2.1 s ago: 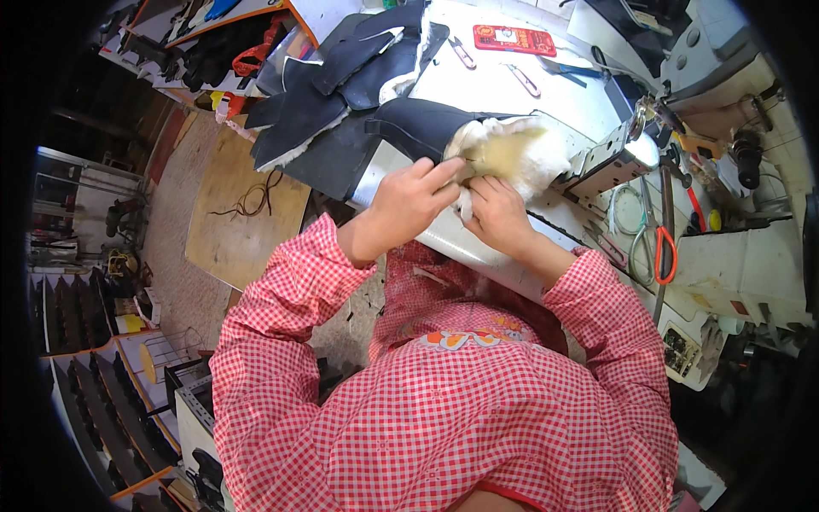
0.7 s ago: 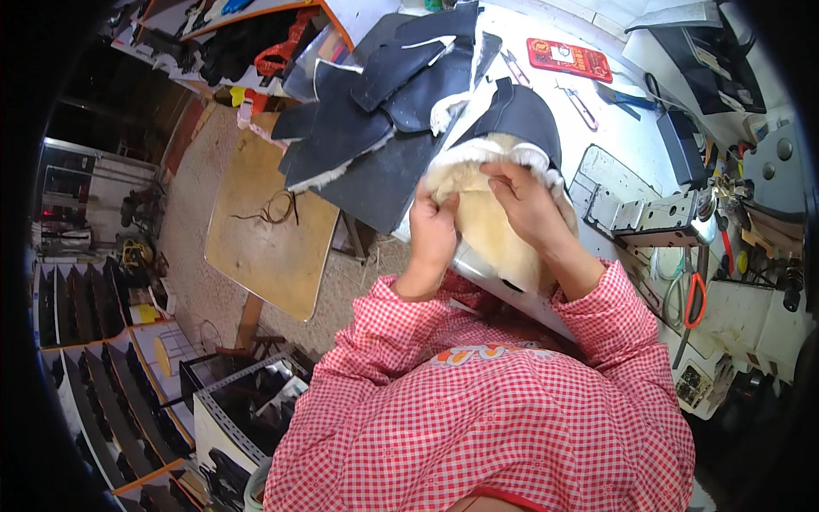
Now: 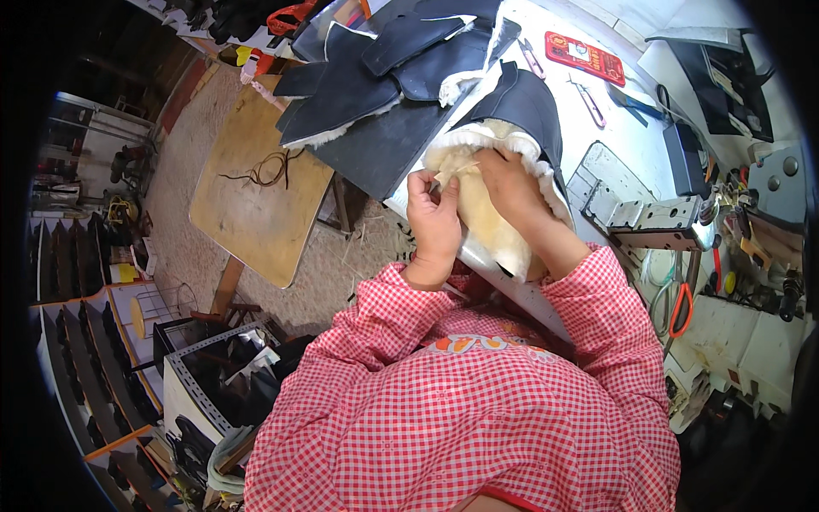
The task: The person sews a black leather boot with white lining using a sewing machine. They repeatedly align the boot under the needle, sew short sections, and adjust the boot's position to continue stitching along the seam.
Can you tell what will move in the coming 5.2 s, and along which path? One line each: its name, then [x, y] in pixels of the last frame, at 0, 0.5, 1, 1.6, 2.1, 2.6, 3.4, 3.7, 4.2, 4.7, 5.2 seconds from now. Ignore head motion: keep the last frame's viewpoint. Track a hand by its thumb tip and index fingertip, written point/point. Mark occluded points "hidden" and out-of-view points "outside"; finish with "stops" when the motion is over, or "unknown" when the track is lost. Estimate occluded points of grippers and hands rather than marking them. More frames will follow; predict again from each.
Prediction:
black leather boot upper with white fleece lining: [505, 154] [498, 154] [497, 157] [510, 150] [518, 149] [519, 255] [525, 231] [507, 232] [506, 239] [508, 236] [512, 205]
left hand: [454, 177]/[438, 177] [436, 169]/[433, 175] [444, 170]/[426, 169] [456, 171]/[428, 161] [468, 216]/[447, 180] [520, 227]/[557, 150] [529, 181]/[539, 171] [489, 186]/[499, 162] [475, 218]/[476, 199] [466, 217]/[463, 198] [483, 171]/[469, 149]
right hand: [482, 170]/[476, 161] [478, 187]/[465, 172] [480, 197]/[467, 178] [469, 205]/[472, 178] [500, 199]/[498, 191] [554, 227]/[539, 208] [543, 211]/[521, 171] [541, 204]/[556, 164] [512, 275]/[518, 235] [554, 213]/[579, 192] [552, 189]/[596, 150]

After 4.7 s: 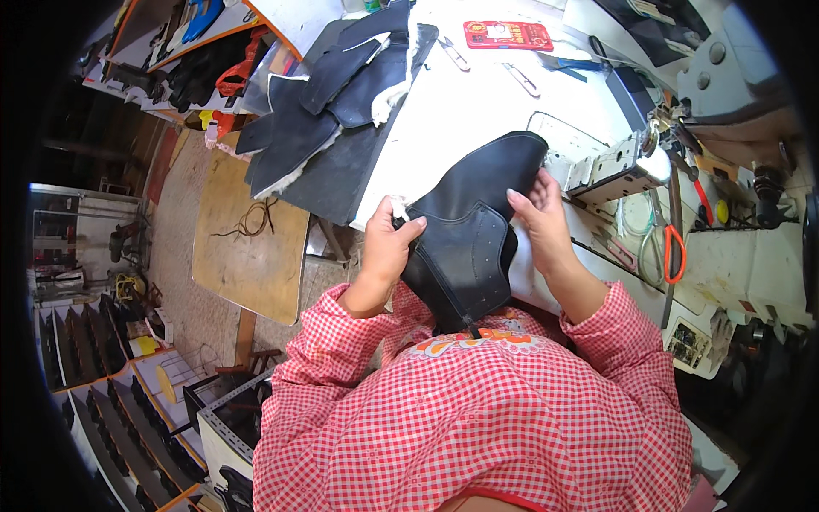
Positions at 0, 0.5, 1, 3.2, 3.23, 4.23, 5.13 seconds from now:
black leather boot upper with white fleece lining: [467, 228] [466, 198] [457, 202] [459, 191] [458, 189] [454, 197] [452, 197]
left hand: [423, 220]/[416, 204] [429, 173]/[413, 157] [428, 186]/[423, 173] [431, 186]/[452, 177] [430, 185]/[454, 174] [436, 192]/[437, 186] [429, 182]/[426, 171]
right hand: [503, 193]/[530, 166] [496, 171]/[525, 122] [453, 231]/[453, 184] [452, 235]/[475, 167] [452, 234]/[475, 167] [450, 234]/[474, 168] [457, 198]/[460, 135]

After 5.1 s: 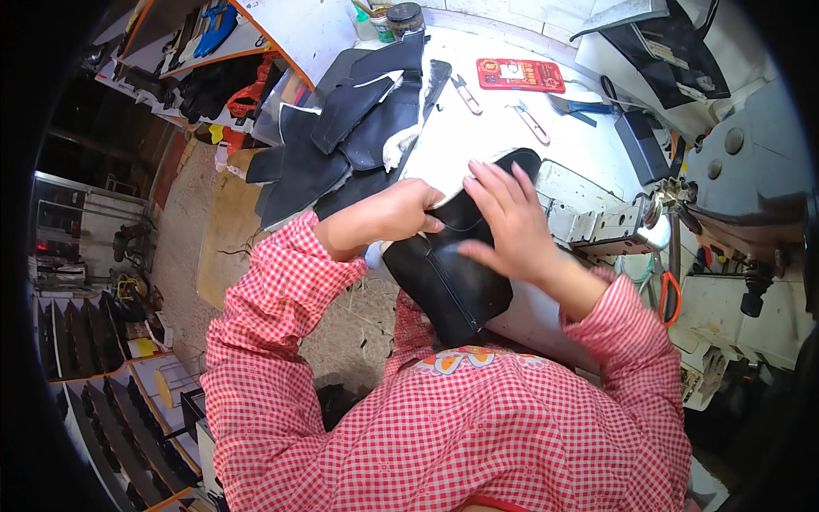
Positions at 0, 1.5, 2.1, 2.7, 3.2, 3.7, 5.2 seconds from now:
black leather boot upper with white fleece lining: [458, 247] [460, 279] [464, 284] [465, 286] [471, 288] [535, 322] [568, 308]
left hand: [437, 231]/[435, 219] [458, 244]/[471, 230] [459, 238]/[452, 229] [467, 243]/[460, 231] [474, 259]/[456, 248] [479, 368]/[494, 374] [579, 242]/[581, 231]
right hand: [464, 249]/[469, 188] [472, 255]/[462, 242] [469, 330]/[461, 283] [474, 319]/[461, 288] [512, 274]/[526, 244] [524, 372]/[528, 346] [633, 278]/[631, 252]

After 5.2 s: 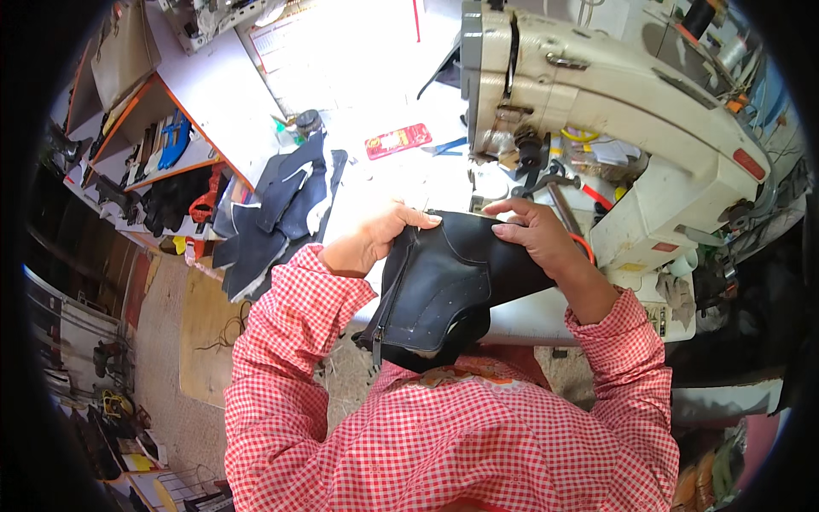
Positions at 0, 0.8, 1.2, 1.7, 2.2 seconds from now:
black leather boot upper with white fleece lining: [454, 275] [473, 236] [472, 225] [466, 228] [462, 232]
left hand: [436, 222]/[442, 218] [456, 180]/[458, 179] [461, 168]/[464, 165] [480, 162]/[488, 158] [481, 160]/[491, 158]
right hand: [493, 230]/[485, 214] [515, 188]/[505, 186] [525, 185]/[518, 179] [520, 208]/[520, 195] [477, 204]/[493, 178]

